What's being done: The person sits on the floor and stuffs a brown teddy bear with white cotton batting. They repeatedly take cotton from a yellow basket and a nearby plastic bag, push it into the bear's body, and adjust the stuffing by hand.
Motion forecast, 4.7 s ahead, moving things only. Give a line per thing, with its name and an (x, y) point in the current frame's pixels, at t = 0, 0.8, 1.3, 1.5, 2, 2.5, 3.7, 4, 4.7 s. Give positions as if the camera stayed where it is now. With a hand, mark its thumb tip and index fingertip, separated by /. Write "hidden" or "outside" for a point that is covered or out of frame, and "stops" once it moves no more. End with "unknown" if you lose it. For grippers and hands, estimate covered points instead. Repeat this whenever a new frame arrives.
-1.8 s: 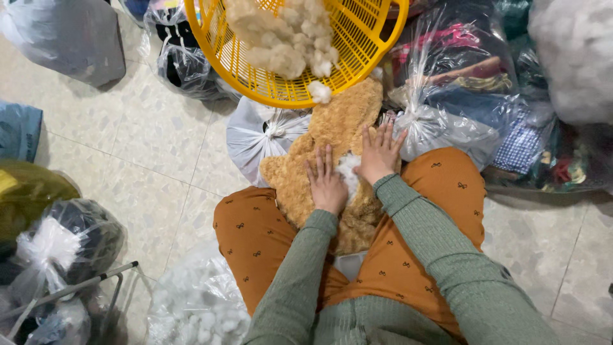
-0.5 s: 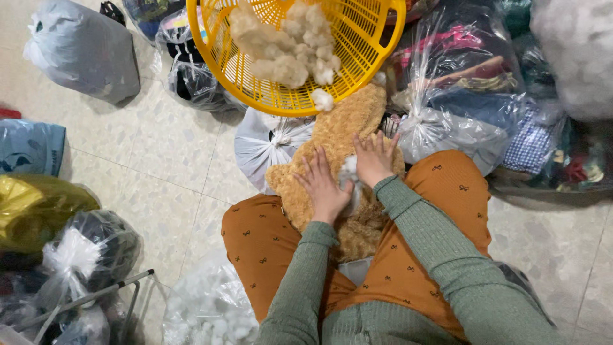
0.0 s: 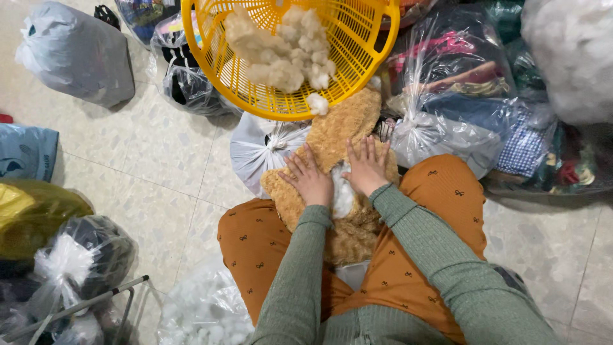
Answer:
small white cotton tuft: (318, 103) (318, 103) (314, 107) (320, 128) (345, 173) hidden hidden hidden hidden
left hand: (332, 169)/(305, 142) (333, 128)/(322, 113) (330, 127)/(314, 113) (333, 155)/(319, 134) (357, 223)/(356, 199) (346, 195)/(325, 172) (349, 200)/(338, 185) (349, 191)/(315, 169) (347, 187)/(322, 155)
right hand: (342, 173)/(349, 139) (341, 173)/(352, 133) (342, 171)/(352, 134) (349, 157)/(355, 121) (348, 174)/(354, 130) (352, 179)/(353, 133) (351, 177)/(344, 137) (351, 178)/(344, 143) (345, 167)/(348, 139)

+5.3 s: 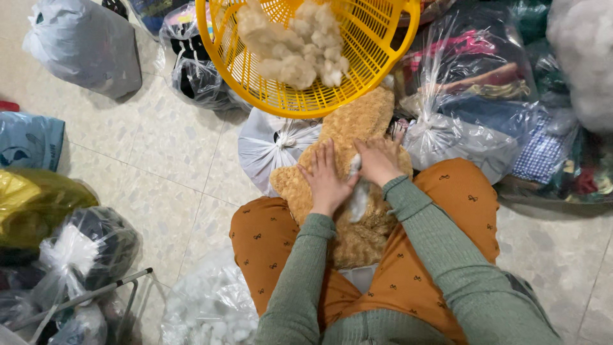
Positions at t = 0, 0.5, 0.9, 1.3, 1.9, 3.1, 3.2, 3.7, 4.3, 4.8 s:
brown teddy bear: (345, 177) (345, 178) (349, 177) (347, 176) (350, 187) (345, 164) (347, 162) (345, 169) (348, 192) (343, 195)
handful of white cotton batting: hidden hidden hidden hidden hidden (282, 73) (286, 74) (318, 85) (334, 151) (347, 191)
left hand: (356, 172)/(327, 140) (338, 160)/(322, 128) (353, 172)/(337, 145) (356, 187)/(337, 161) (344, 175)/(322, 149) (311, 95)/(297, 67) (307, 96)/(299, 77) (309, 109)/(307, 96) (330, 177)/(333, 159) (350, 225)/(357, 215)
right hand: (363, 170)/(358, 136) (355, 175)/(362, 128) (357, 166)/(361, 128) (353, 171)/(355, 131) (355, 172)/(349, 134) (347, 160)/(347, 119) (348, 161)/(347, 120) (348, 160)/(348, 119) (360, 172)/(342, 115) (365, 227)/(361, 183)

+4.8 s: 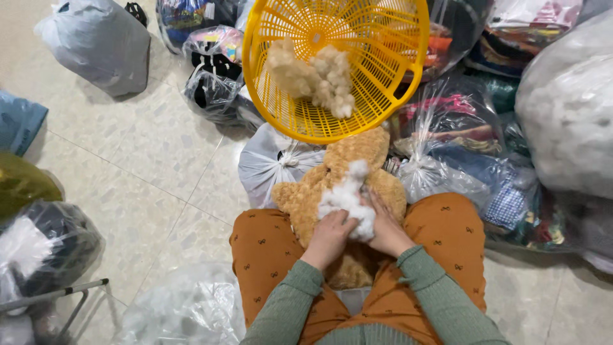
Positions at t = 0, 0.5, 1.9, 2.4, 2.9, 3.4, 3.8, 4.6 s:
brown teddy bear: (343, 205) (348, 210) (353, 200) (355, 204) (351, 200) (347, 197) (349, 197) (350, 202)
left hand: (346, 231)/(354, 222) (358, 245)/(355, 221) (364, 240)/(361, 209) (357, 234)/(357, 207) stops
right hand: (356, 239)/(359, 198) (360, 249)/(361, 206) (366, 232)/(362, 204) (367, 235)/(370, 204) (365, 219)/(367, 196) (362, 183)/(377, 151) (364, 198)/(367, 184) (364, 227)/(381, 198)

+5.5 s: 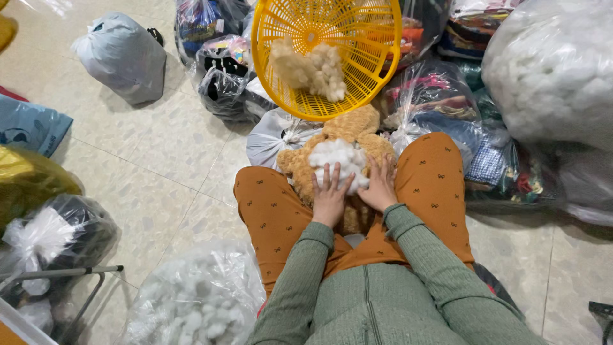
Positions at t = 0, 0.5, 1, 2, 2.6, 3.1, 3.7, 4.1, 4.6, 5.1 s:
left hand: (336, 194)/(353, 173) (352, 194)/(363, 171) (344, 191)/(362, 174) (353, 191)/(363, 172) (355, 185)/(355, 164) (356, 184)/(356, 168) (347, 192)/(331, 151) (356, 199)/(339, 153) (350, 190)/(337, 151) (348, 196)/(339, 157)
right hand: (358, 189)/(373, 155) (366, 183)/(380, 159) (368, 184)/(386, 155) (369, 172)/(383, 159) (367, 185)/(383, 156) (358, 181)/(383, 150) (368, 186)/(382, 153) (364, 188)/(382, 156) (361, 184)/(380, 155) (371, 179)/(387, 149)

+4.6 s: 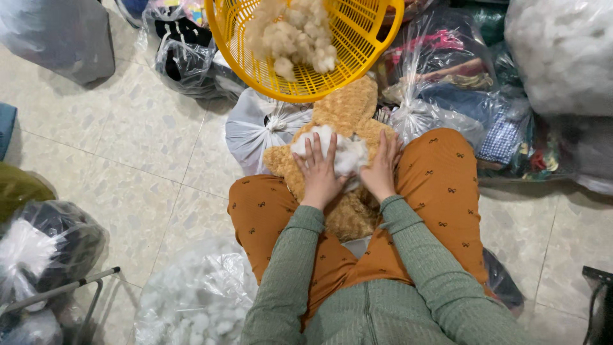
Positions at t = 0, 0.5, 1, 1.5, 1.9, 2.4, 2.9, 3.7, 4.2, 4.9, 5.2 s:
right hand: (363, 166)/(386, 130) (374, 157)/(393, 119) (349, 161)/(381, 124) (381, 166)/(385, 126) (353, 167)/(382, 127) (371, 168)/(382, 128) (354, 171)/(381, 128) (362, 158)/(379, 122) (377, 162)/(385, 129) (374, 163)/(384, 122) (358, 163)/(380, 126)

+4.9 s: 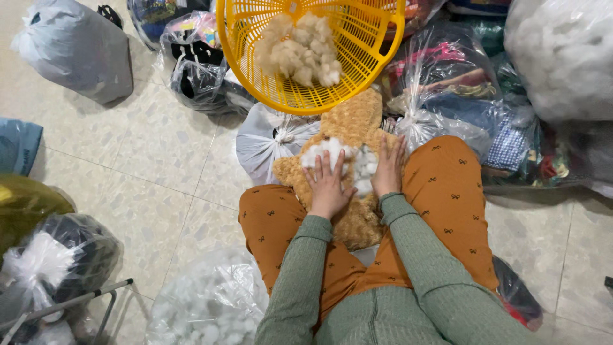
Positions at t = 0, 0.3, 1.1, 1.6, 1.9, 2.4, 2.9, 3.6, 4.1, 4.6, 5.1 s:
handful of white cotton batting: (335, 157) (337, 158) (335, 158) (334, 159) (333, 158) (332, 157) (332, 159) (360, 163) (357, 169) stops
left hand: (355, 190)/(341, 151) (355, 190)/(341, 152) (354, 190)/(342, 152) (353, 189)/(341, 153) (352, 189)/(341, 153) (352, 188)/(341, 153) (355, 189)/(336, 149) (355, 190)/(360, 170) (349, 173)/(330, 151) (350, 187)/(323, 151) (363, 184)/(346, 166)
right hand: (377, 172)/(385, 132) (361, 171)/(381, 136) (371, 168)/(383, 136) (367, 177)/(382, 136) (362, 173)/(380, 138) (379, 168)/(383, 136) (366, 152)/(376, 129) (377, 145)/(384, 128) (364, 168)/(388, 134) (365, 160)/(389, 132) (365, 166)/(390, 135)

